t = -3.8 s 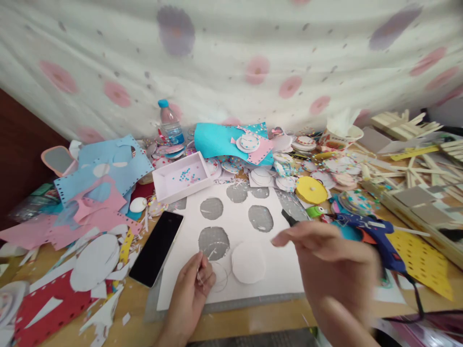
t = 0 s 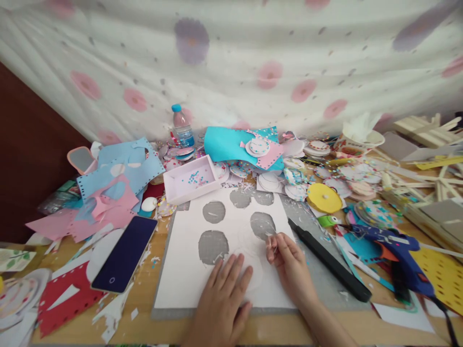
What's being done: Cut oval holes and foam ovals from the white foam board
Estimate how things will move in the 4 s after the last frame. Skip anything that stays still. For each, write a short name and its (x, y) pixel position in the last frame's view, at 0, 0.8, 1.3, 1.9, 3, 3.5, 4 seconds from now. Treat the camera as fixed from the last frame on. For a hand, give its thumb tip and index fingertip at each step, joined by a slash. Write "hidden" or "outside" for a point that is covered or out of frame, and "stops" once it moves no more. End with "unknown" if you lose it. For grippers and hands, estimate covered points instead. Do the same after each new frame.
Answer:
thin coiled white strand: (263, 248) (243, 275) (245, 291) (248, 299) (256, 267) (252, 267) (252, 266)
white foam oval: (247, 267) (233, 263) stops
left hand: (240, 300)/(253, 268) (223, 264)/(230, 278) (223, 272)/(228, 280) (229, 278)/(237, 296) (170, 242)/(163, 226) (150, 235)/(130, 221) (149, 234)/(131, 217)
right hand: (277, 236)/(274, 249) (262, 263)/(256, 279) (258, 272)/(252, 267) (265, 274)/(251, 261) (270, 255)/(262, 254) stops

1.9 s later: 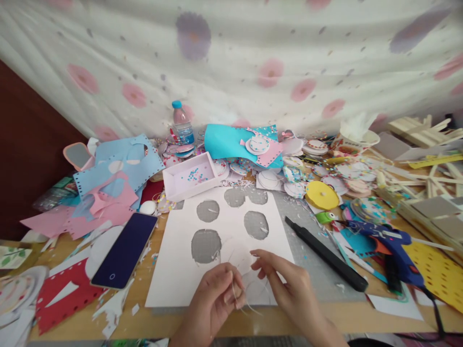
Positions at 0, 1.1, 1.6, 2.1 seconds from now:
thin coiled white strand: (250, 291) (257, 261) (253, 261) (252, 261)
left hand: (232, 271)/(240, 288) (171, 237)/(164, 222) (150, 231)/(130, 217) (150, 230)/(131, 214)
right hand: (266, 267)/(253, 255) (270, 249)/(263, 248) stops

